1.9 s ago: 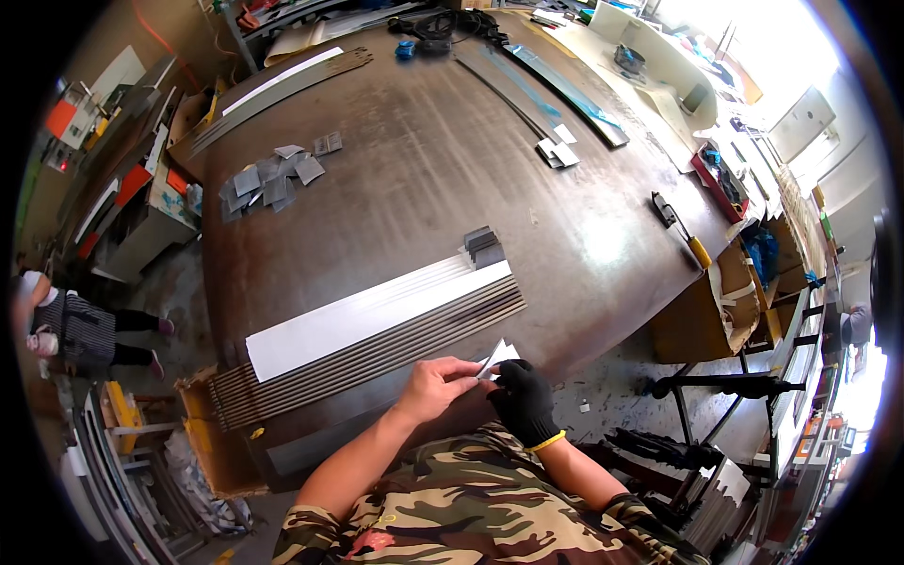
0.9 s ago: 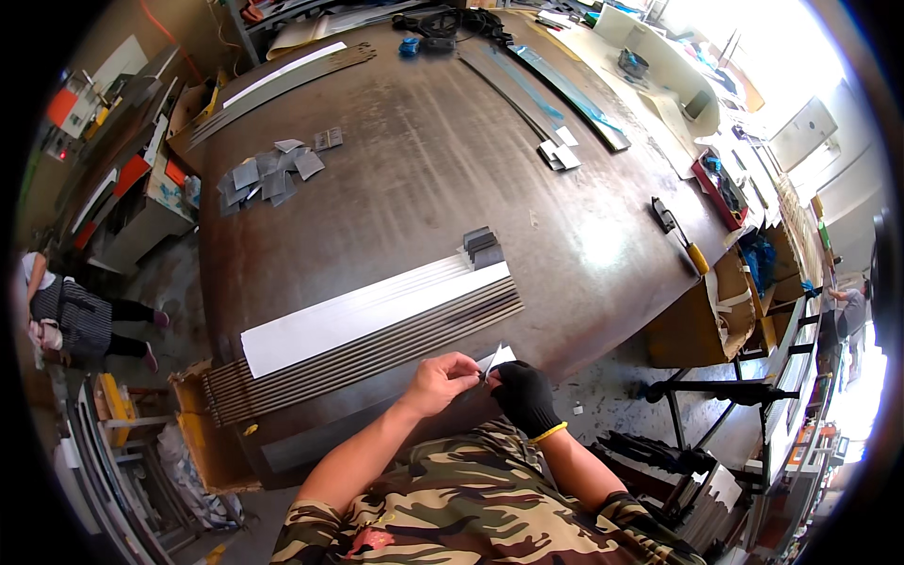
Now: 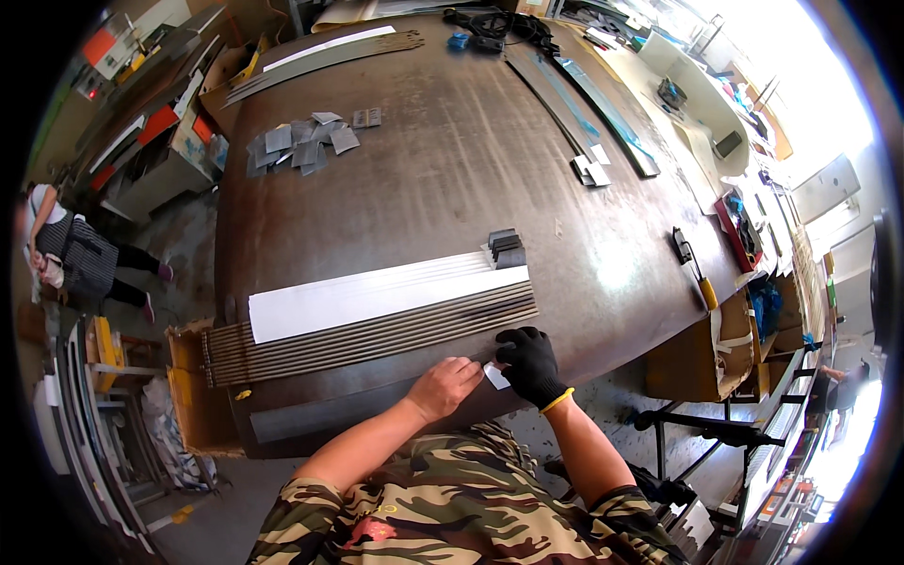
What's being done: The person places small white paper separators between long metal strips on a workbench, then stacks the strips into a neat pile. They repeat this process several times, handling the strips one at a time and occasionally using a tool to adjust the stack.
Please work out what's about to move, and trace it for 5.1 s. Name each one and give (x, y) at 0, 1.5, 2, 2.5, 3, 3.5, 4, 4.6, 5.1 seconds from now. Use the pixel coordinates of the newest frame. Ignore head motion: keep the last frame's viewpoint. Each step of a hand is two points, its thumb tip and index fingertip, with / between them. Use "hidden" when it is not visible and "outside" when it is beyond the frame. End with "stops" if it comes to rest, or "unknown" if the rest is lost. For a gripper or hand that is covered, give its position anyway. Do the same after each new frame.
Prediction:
long dark strip with white backing: (379, 404) (388, 402) (394, 396) (394, 396) (394, 396) (394, 396) (394, 396) (390, 401) (390, 386)
left hand: (468, 387)/(480, 373) (475, 395)/(485, 374) (409, 341)/(395, 312) (408, 337)/(400, 305) (412, 336)/(403, 306) (480, 331)/(477, 300) (468, 333)/(462, 303) (402, 397)/(394, 381) (392, 390)/(390, 378)
right hand: (503, 365)/(498, 356) (549, 340)/(553, 322) (533, 294)/(532, 283) (533, 291)/(532, 283) (533, 290)/(531, 284) (536, 296)/(532, 282) (533, 299)/(527, 283) (516, 359)/(516, 334) (524, 352)/(522, 348)

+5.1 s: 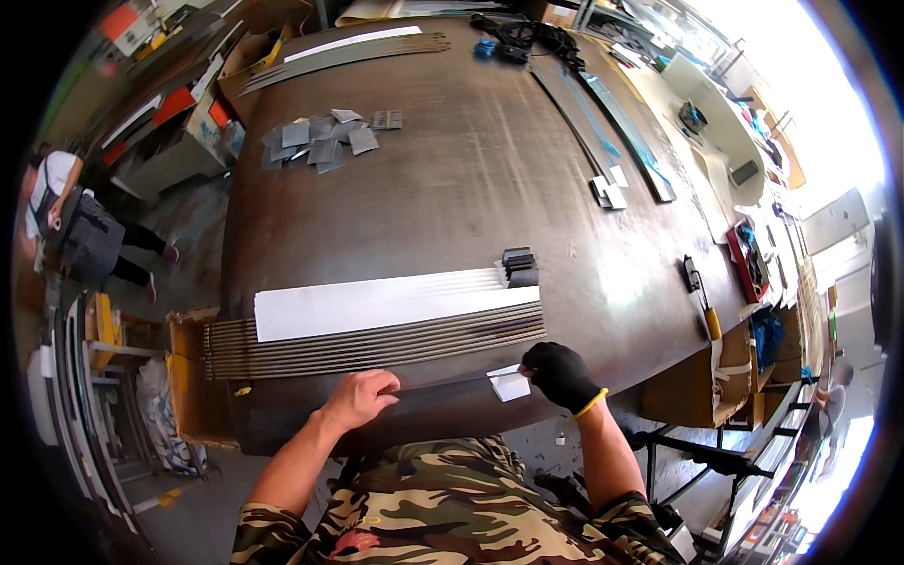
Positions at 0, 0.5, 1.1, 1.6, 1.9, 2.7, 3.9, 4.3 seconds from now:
long dark strip with white backing: (393, 397) (400, 409) (380, 316) (403, 315) (397, 318) (392, 316) (399, 312) (403, 317)
left hand: (394, 400)/(393, 388) (255, 423)/(255, 415) (232, 351)/(226, 328) (265, 337)/(254, 330) (259, 340)/(249, 332) (257, 338)/(253, 331) (268, 344)/(254, 345) (354, 387)/(350, 377)
right hand: (528, 372)/(526, 367) (567, 370)/(558, 362) (568, 280)/(562, 265) (553, 292)/(553, 294) (548, 309)/(547, 303) (544, 302)/(547, 304) (549, 302)/(552, 305) (550, 353)/(558, 352)

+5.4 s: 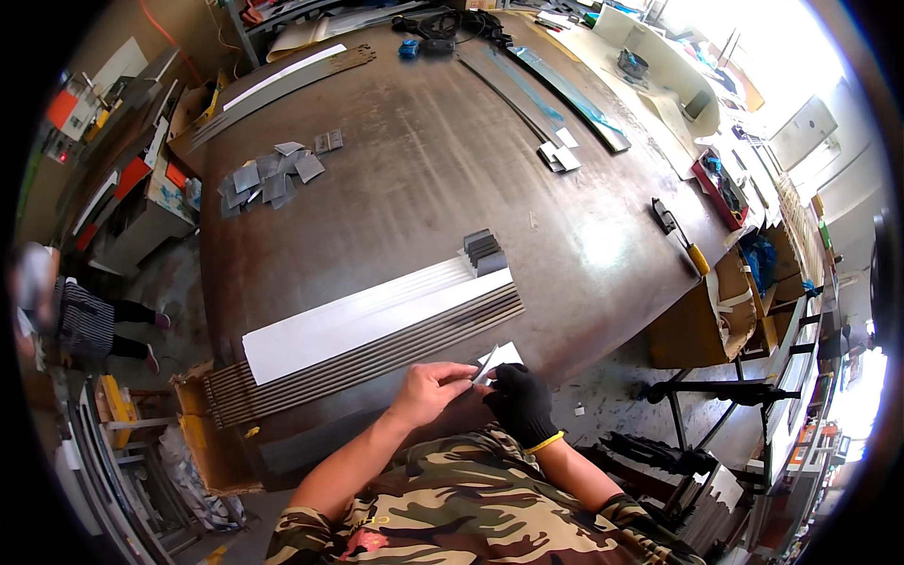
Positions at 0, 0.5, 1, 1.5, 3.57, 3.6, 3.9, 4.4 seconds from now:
long dark strip with white backing: (374, 421) (376, 421) (384, 419) (382, 419) (370, 357) (354, 360) (374, 324) (386, 331)
left hand: (468, 383)/(474, 370) (469, 391)/(470, 377) (474, 380)/(479, 370) (469, 384)/(478, 370) (292, 397)/(301, 386) (282, 396)/(289, 386) (241, 393)/(244, 387) (255, 383)/(251, 378)
right hand: (482, 390)/(489, 379) (479, 397)/(484, 388) (493, 375)/(493, 375) (494, 364)/(488, 353) (528, 281)/(538, 287) (530, 274)/(541, 279) (531, 264)/(531, 260) (527, 281)/(528, 284)

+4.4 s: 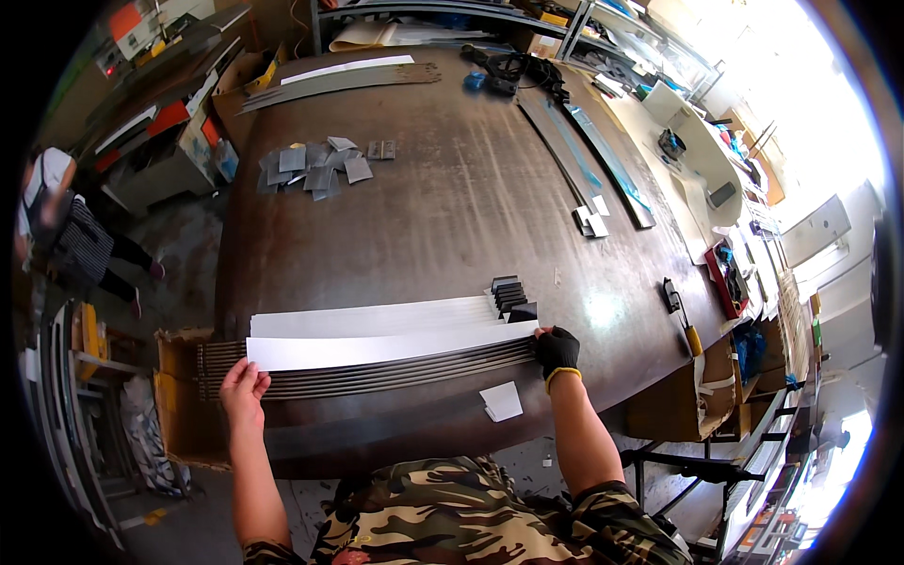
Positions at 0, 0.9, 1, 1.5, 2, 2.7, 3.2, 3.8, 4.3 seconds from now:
left hand: (251, 365)/(248, 358) (248, 372)/(244, 364) (248, 374)/(244, 366) (261, 368)/(255, 364) (262, 368)/(256, 365) (263, 370)/(257, 367) (227, 367)/(218, 371) (447, 408)/(445, 382) (444, 380)/(440, 351)
right hand: (536, 331)/(535, 334) (533, 332)/(535, 337) (530, 330)/(535, 333) (536, 330)/(538, 332) (534, 329)/(537, 332) (535, 328)/(540, 332) (565, 338)/(570, 343) (520, 388)/(530, 376) (527, 338)/(528, 332)

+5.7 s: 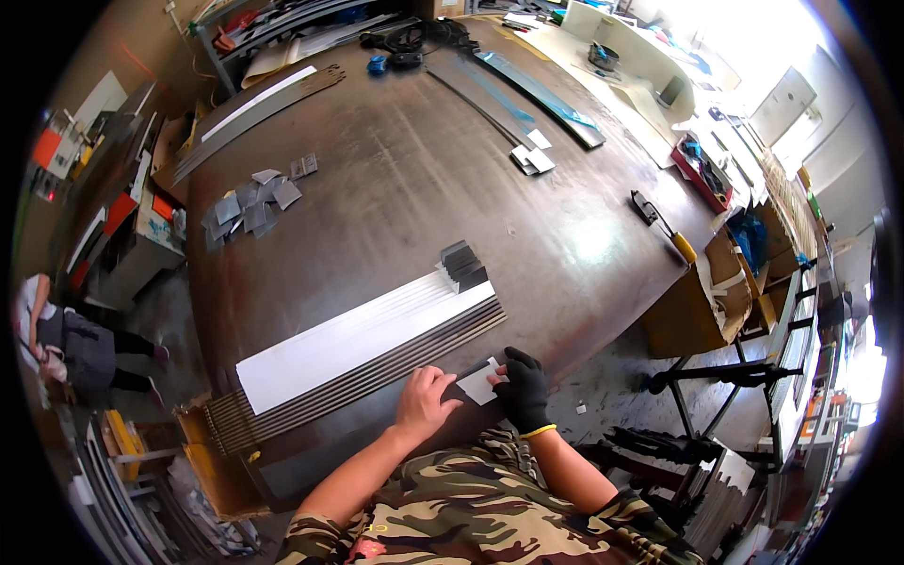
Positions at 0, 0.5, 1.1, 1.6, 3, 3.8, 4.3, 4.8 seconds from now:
long dark strip with white backing: (384, 436) (380, 434) (375, 438) (375, 439) (385, 439) (388, 441) (378, 441) (358, 417)
left hand: (459, 404)/(454, 379) (455, 386)/(453, 378) (465, 400)/(469, 393) (467, 394)/(472, 385) (464, 401)/(472, 388) (467, 409)/(473, 388) (441, 413)/(451, 393) (348, 445)/(366, 413)
right hand: (493, 381)/(502, 372) (485, 398)/(496, 383) (475, 401)/(483, 394) (476, 396)/(487, 391) (490, 391)/(487, 383) (524, 376)/(521, 350) (497, 376)/(479, 359) (480, 342)/(480, 341)

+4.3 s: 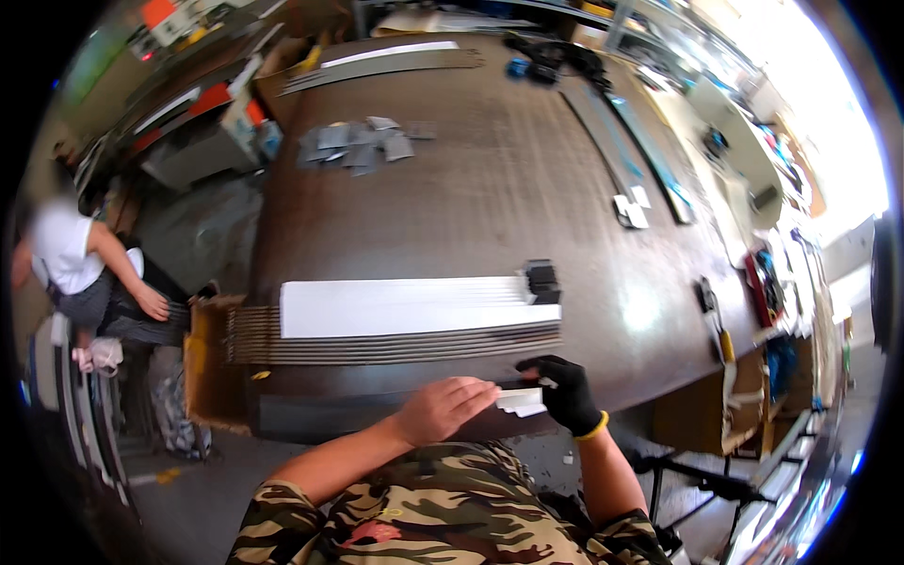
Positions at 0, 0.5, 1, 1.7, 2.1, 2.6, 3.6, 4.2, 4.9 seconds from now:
long dark strip with white backing: (401, 408) (386, 379) (409, 327) (424, 327) (417, 325) (415, 322) (418, 325) (420, 325) (427, 325)
left hand: (476, 405)/(497, 390) (372, 401)/(399, 378) (270, 346)/(270, 338) (287, 336)/(280, 332) (278, 335)/(270, 329) (276, 334)/(268, 328) (294, 340)/(284, 334) (296, 342)/(286, 339) (441, 413)/(444, 389)
right hand: (536, 393)/(528, 370) (541, 355)/(540, 354) (576, 321)/(575, 320) (572, 325)/(569, 324) (568, 329)/(566, 323) (568, 333)/(565, 326) (568, 320)/(572, 326) (569, 321)/(575, 327) (533, 396)/(548, 383)

